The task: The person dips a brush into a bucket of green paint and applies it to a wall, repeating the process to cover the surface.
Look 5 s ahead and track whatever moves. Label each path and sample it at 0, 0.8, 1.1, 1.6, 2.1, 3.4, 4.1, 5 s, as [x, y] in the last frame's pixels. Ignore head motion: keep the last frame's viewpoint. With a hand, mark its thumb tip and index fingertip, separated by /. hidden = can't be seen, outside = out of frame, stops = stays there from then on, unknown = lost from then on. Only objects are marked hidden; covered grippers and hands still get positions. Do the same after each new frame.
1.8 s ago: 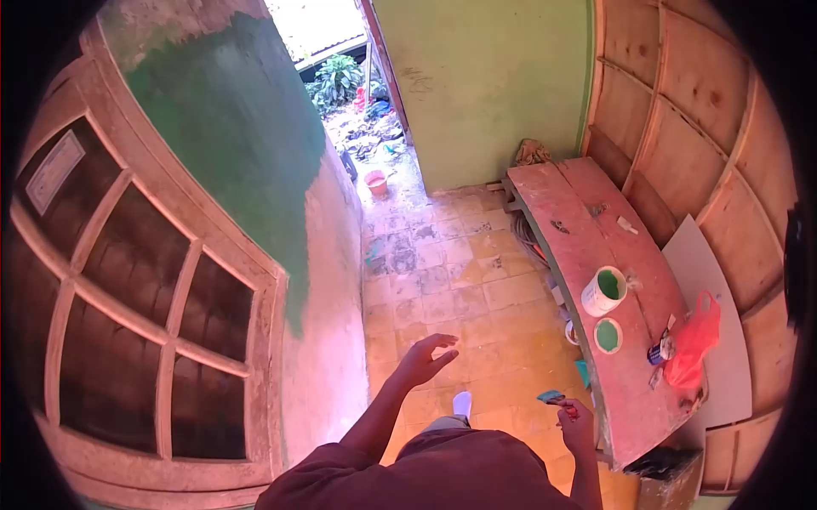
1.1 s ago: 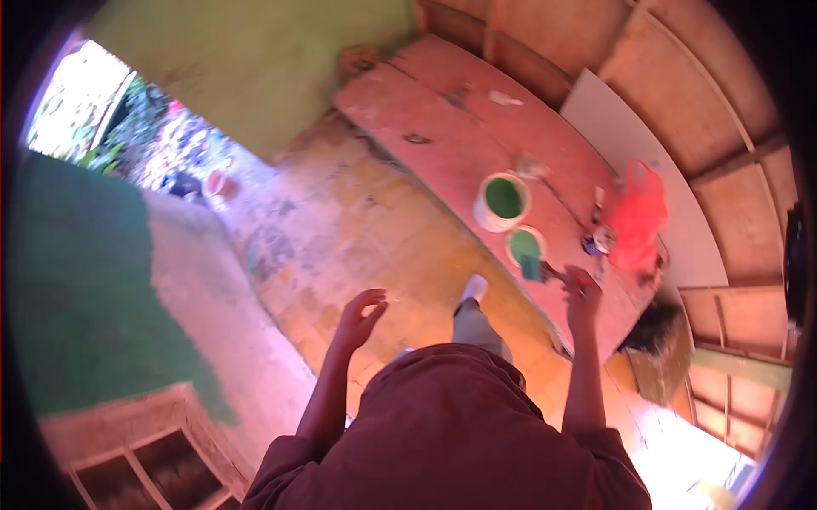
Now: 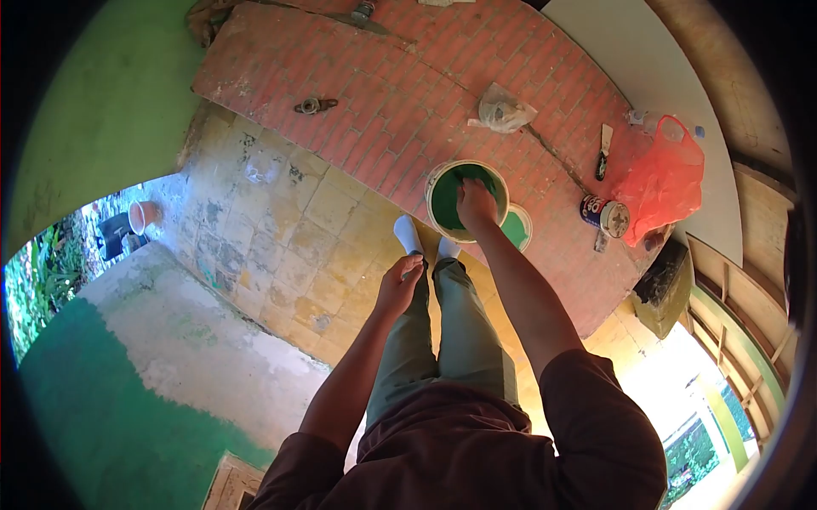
wooden-handled paintbrush with green bristles: [462, 182] [465, 196] [453, 199] [457, 201] [460, 194] [519, 241] [526, 242] [533, 243]
left hand: [420, 266]/[420, 258] [427, 226]/[420, 207] [429, 223]/[424, 203] [434, 222]/[431, 202] [436, 221]/[431, 202] [418, 253]/[416, 239] [422, 263]/[419, 249] [421, 271]/[419, 254]
right hand: [460, 187]/[465, 185] [475, 199]/[475, 199] [459, 204]/[463, 202] [465, 208]/[468, 203] [466, 209]/[463, 203] [541, 261]/[532, 258] [523, 265]/[527, 248] [530, 257]/[534, 244]

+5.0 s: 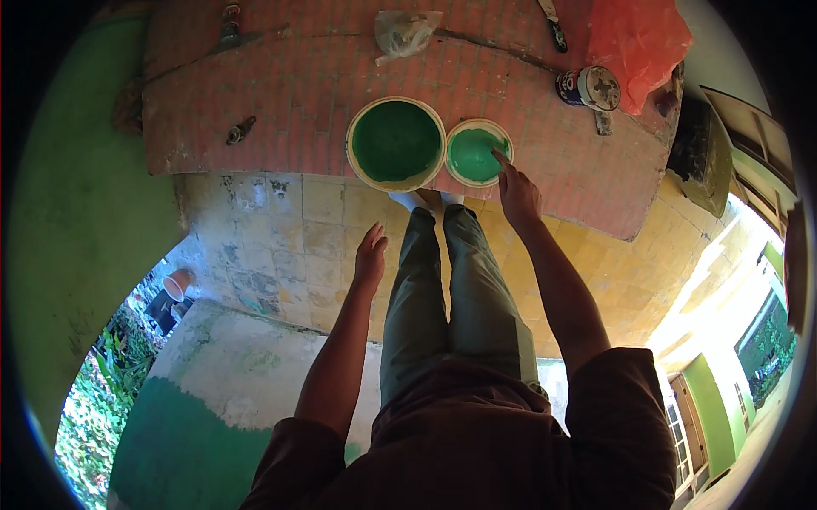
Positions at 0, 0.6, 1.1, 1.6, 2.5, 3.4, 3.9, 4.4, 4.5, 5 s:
wooden-handled paintbrush with green bristles: [498, 156] [478, 169] [488, 142] [478, 176] [480, 265] [394, 501] [489, 494] [545, 495] [546, 494] [529, 483]
left hand: [385, 238]/[380, 220] [387, 241]/[382, 225] [386, 245]/[381, 230] [383, 248]/[377, 230] [370, 339]/[358, 327] [497, 407]/[497, 403] [584, 391]/[581, 387] [638, 396]/[638, 391] [634, 407]/[634, 402] [581, 480]/[579, 481]
right hand: [502, 174]/[500, 157] [492, 166]/[494, 175] [497, 156]/[499, 151] [485, 196]/[483, 176] [553, 262]/[538, 283] [410, 502]/[408, 497] [492, 494]/[491, 491] [546, 494]/[547, 491] [548, 493]/[551, 489] [531, 482]/[533, 478]

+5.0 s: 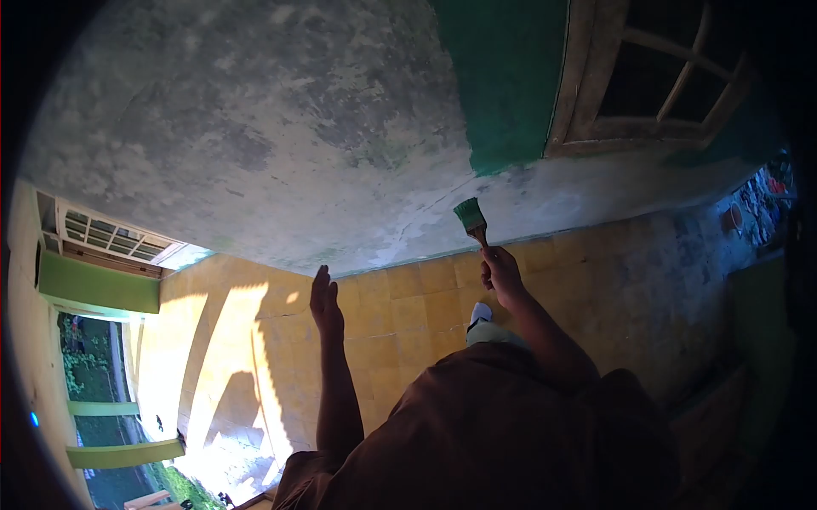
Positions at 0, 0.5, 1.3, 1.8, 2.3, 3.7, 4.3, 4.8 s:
wooden-handled paintbrush with green bristles: [477, 231] [476, 195] [460, 126] [479, 201] [473, 160] [469, 176] [468, 180] [438, 39]
left hand: [333, 284]/[324, 268] [261, 109]/[234, 93] [282, 80]/[252, 61] unknown
right hand: [486, 249]/[483, 256] [476, 207]/[474, 215] [462, 153]/[453, 157] [480, 214]/[477, 222] [468, 175]/[467, 182] [470, 197]/[462, 202] [465, 194]/[461, 204] [449, 64]/[436, 76]

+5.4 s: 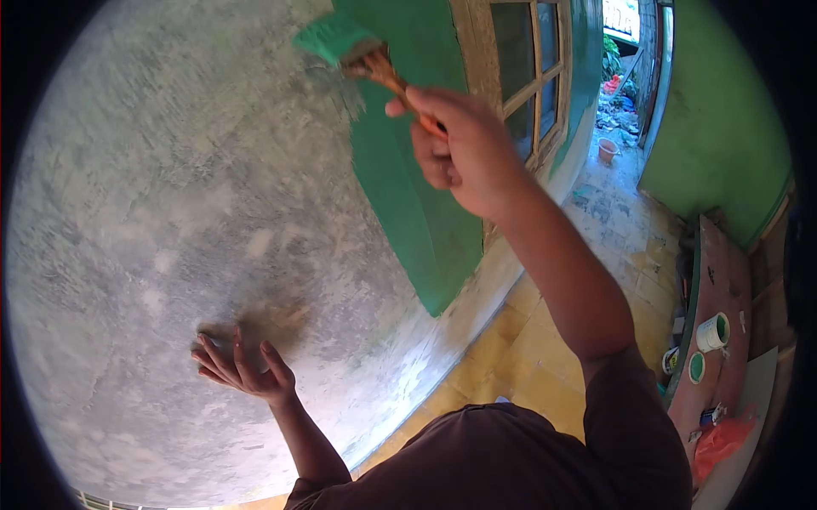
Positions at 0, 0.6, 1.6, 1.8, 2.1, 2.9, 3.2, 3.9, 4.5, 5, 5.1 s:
wooden-handled paintbrush with green bristles: [371, 62] [431, 264] [379, 118] [417, 194] [410, 68] outside outside hidden hidden outside hidden
left hand: [259, 342]/[235, 326] [256, 352]/[225, 340] [258, 367]/[229, 349] unknown
right hand: [417, 88]/[395, 113] [459, 273]/[454, 290] [422, 146]/[410, 170] [455, 210]/[455, 232] [487, 86]/[480, 81] unknown

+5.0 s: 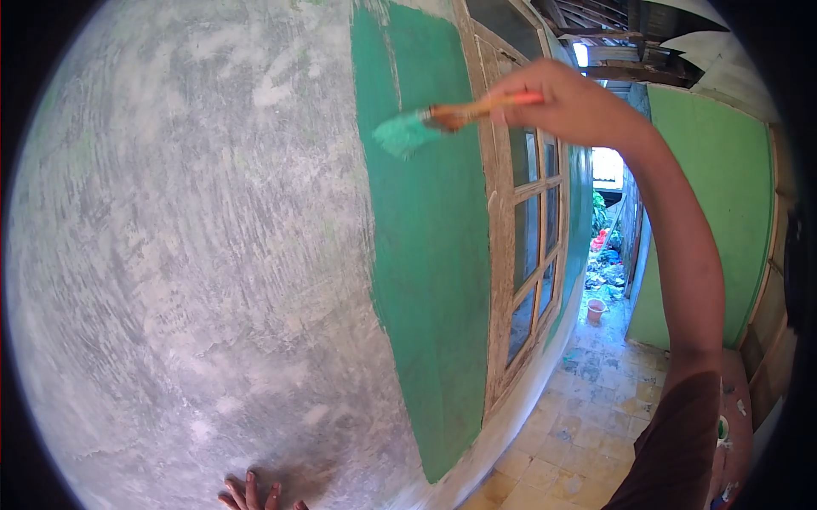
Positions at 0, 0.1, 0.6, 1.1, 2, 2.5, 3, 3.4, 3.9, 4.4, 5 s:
wooden-handled paintbrush with green bristles: [447, 117] [435, 80] [477, 4] [444, 210] [461, 245] [470, 263] [436, 421] [450, 482] [470, 487] [469, 459] [467, 481]
left hand: [299, 498]/[276, 483] [298, 498]/[275, 483] [297, 497]/[275, 481] [298, 497]/[276, 481] [296, 496]/[275, 482] [295, 496]/[274, 478] [309, 489]/[273, 473] [316, 478]/[287, 467] [312, 473]/[285, 464] [302, 474]/[274, 464] [311, 474]/[283, 464]
right hand: [505, 124]/[498, 120] [487, 80]/[481, 75] [458, 4]/[465, 2] [511, 219]/[500, 209] outside [478, 267]/[479, 261] [452, 443]/[448, 448] [457, 496]/[456, 502] [473, 496]/[476, 503] [479, 475]/[475, 482] [474, 489]/[477, 498]

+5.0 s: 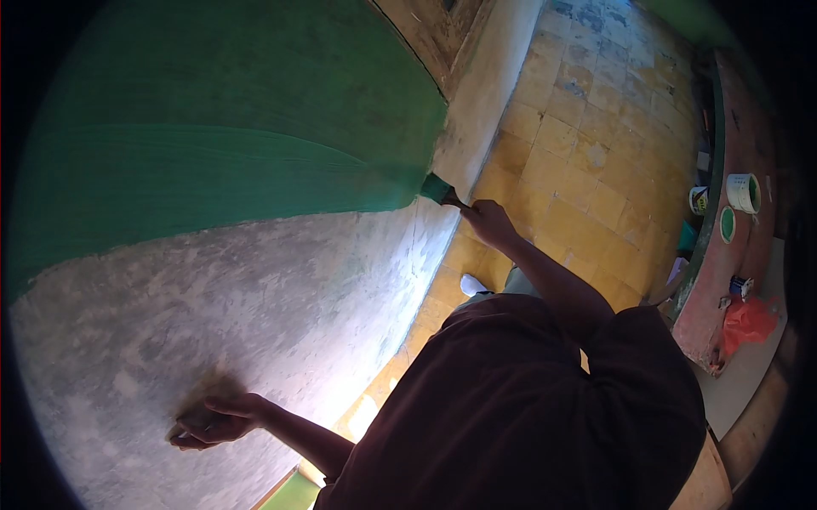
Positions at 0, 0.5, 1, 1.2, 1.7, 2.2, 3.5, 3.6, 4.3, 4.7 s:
wooden-handled paintbrush with green bristles: [451, 198] [351, 168] [253, 182] [350, 214] [447, 223] [401, 234] [293, 248] [281, 253] [332, 264] [101, 347]
left hand: [204, 400]/[178, 421] [203, 419]/[180, 417] [207, 427]/[182, 417] [207, 423]/[182, 415] [208, 412]/[180, 413] [207, 408]/[181, 413] [208, 419]/[183, 417] [208, 420]/[183, 418] [210, 431]/[185, 421] [211, 434]/[189, 422]
right hand: [463, 210]/[474, 221] [400, 195]/[422, 214] [321, 218]/[334, 238] [387, 242]/[393, 251] [459, 234]/[469, 240] [426, 255]/[437, 261] [356, 293]/[368, 304] [345, 294]/[357, 302] [365, 284]/[384, 300] [180, 402]/[218, 394]

